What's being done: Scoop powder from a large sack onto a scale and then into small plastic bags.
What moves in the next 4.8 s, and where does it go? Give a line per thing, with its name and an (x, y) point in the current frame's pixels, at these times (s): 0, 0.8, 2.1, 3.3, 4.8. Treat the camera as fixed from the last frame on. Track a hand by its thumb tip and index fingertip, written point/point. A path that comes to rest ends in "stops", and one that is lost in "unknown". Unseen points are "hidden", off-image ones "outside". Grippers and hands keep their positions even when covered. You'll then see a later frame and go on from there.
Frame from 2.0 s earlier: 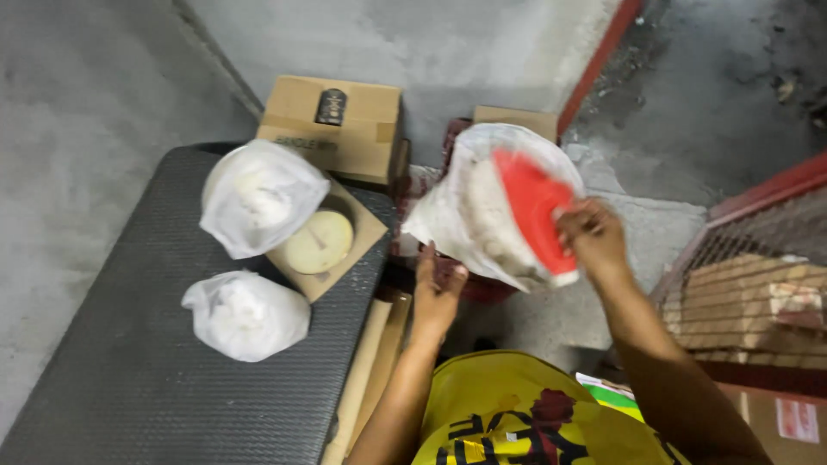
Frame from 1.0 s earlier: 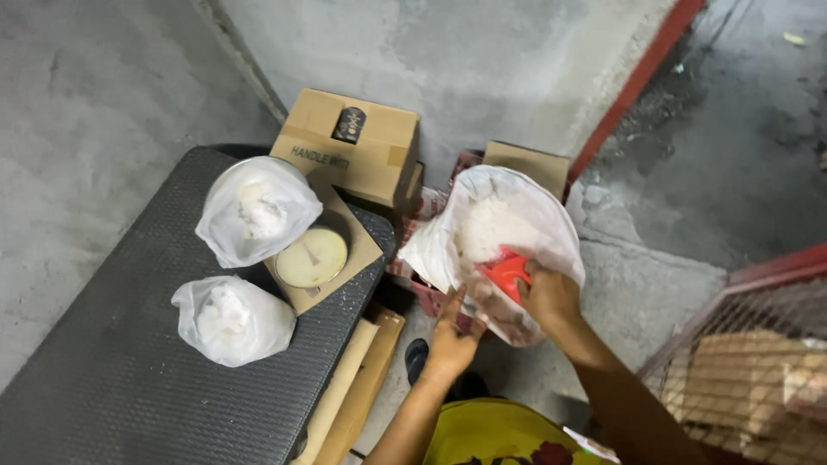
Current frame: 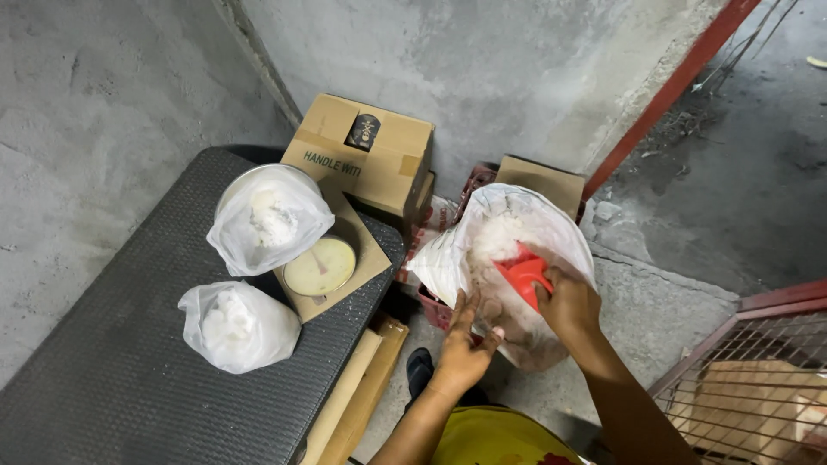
red plastic scoop: (526, 275) (523, 266) (273, 231) (512, 281) (518, 296)
left hand: (500, 333)/(478, 289) (505, 332)/(483, 289) (282, 277)/(254, 264) (468, 328)/(430, 300) (515, 365)/(478, 336)
right hand: (535, 283)/(546, 271) (533, 274)/(545, 264) (279, 221)/(283, 222) (537, 273)/(543, 273) (533, 304)/(539, 291)

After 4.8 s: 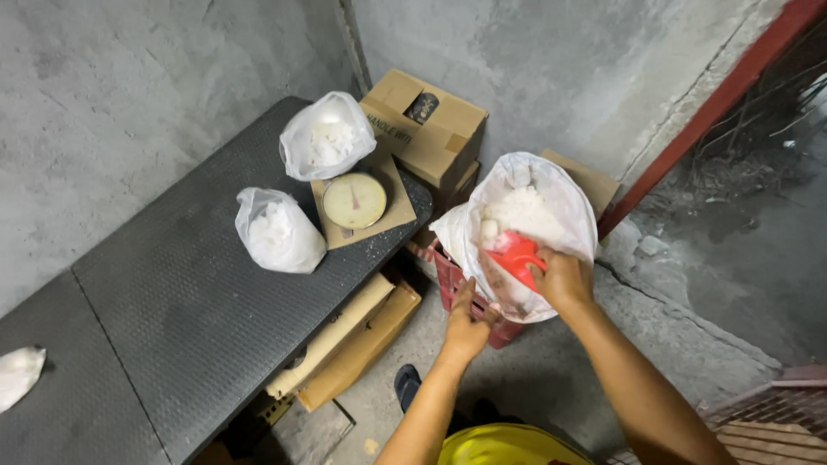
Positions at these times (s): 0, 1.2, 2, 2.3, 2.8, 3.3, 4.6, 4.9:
red plastic scoop: (517, 257) (505, 238) (508, 256) (528, 251) (444, 203) (317, 146) (387, 175) (484, 211)
left hand: (496, 310)/(472, 281) (507, 303)/(478, 274) (498, 288)/(473, 259) (497, 272)/(469, 250) (404, 225)/(381, 207) (309, 183)/(298, 167) (341, 228)/(321, 205) (400, 253)/(379, 224)
right hand: (528, 266)/(538, 258) (515, 249)/(519, 240) (518, 263)/(525, 253) (541, 259)/(551, 250) (465, 210)/(476, 196) (326, 149)/(329, 141) (406, 176)/(410, 179) (503, 219)/(506, 219)

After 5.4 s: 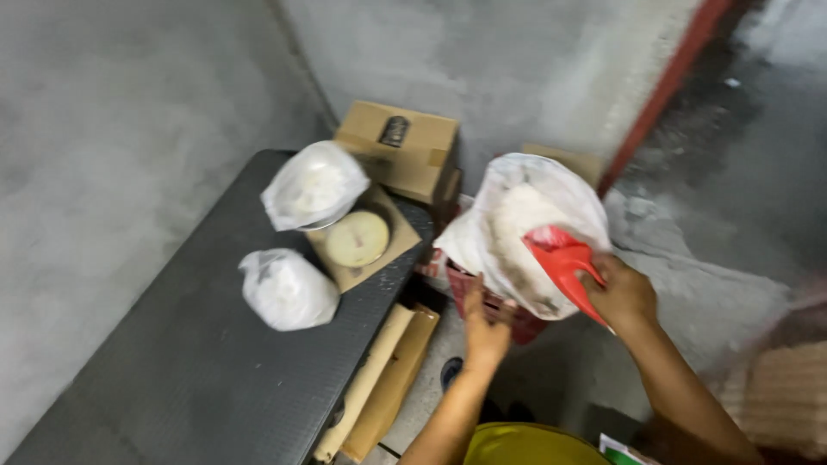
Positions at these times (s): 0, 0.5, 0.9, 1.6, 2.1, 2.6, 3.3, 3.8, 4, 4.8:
red plastic scoop: (566, 267) (541, 234) (524, 222) (530, 233) (502, 238) (366, 214) (312, 179) (491, 193) (538, 284) (557, 214)
left hand: (515, 303)/(482, 276) (479, 246)/(455, 219) (483, 212)/(468, 192) (475, 222)/(458, 201) (460, 252)/(432, 229) (314, 255)/(287, 240) (316, 266)/(300, 250) (422, 278)/(403, 259) (506, 301)/(496, 291) (510, 260)/(518, 278)
right hand: (580, 274)/(594, 260) (548, 244)/(562, 238) (529, 231)/(540, 224) (541, 241)/(552, 234) (522, 248)/(533, 236) (379, 213)/(390, 198) (320, 180)/(327, 167) (514, 194)/(520, 194) (560, 277)/(561, 274) (576, 215)/(587, 204)

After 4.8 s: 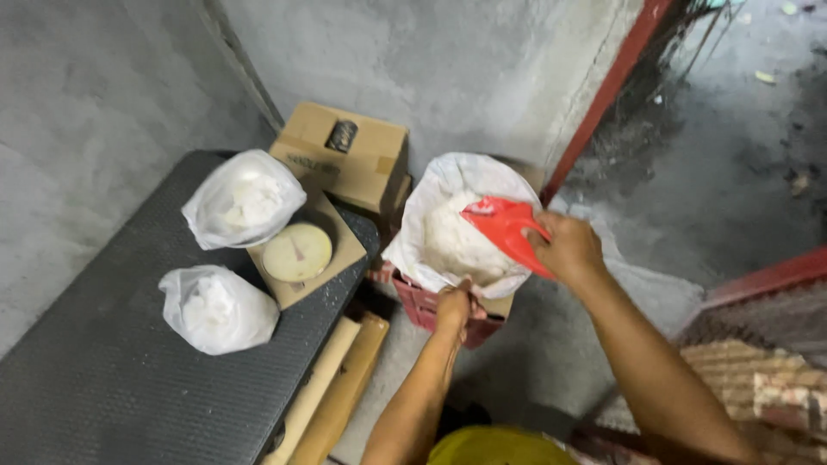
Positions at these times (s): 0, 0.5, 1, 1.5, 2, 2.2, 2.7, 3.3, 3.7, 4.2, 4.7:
red plastic scoop: (508, 230) (482, 281) (476, 275) (472, 266) (474, 267) (482, 267) (455, 263) (247, 207) (266, 180) (299, 192) (473, 248)
left hand: (464, 274)/(474, 292) (429, 284)/(424, 288) (415, 258)/(403, 231) (429, 274)/(410, 247) (441, 283)/(414, 253) (446, 285)/(416, 255) (407, 289)/(396, 285) (221, 256)/(179, 241) (232, 249)/(198, 231) (250, 267)/(206, 252) (399, 289)/(364, 261)
right hand: (526, 231)/(537, 219) (487, 277)/(491, 263) (484, 278)/(492, 269) (476, 271)/(488, 267) (482, 273)/(493, 268) (493, 275)/(505, 268) (476, 267)/(483, 255) (256, 207)/(268, 195) (227, 205)/(233, 205) (314, 193)/(326, 176) (485, 251)/(496, 244)

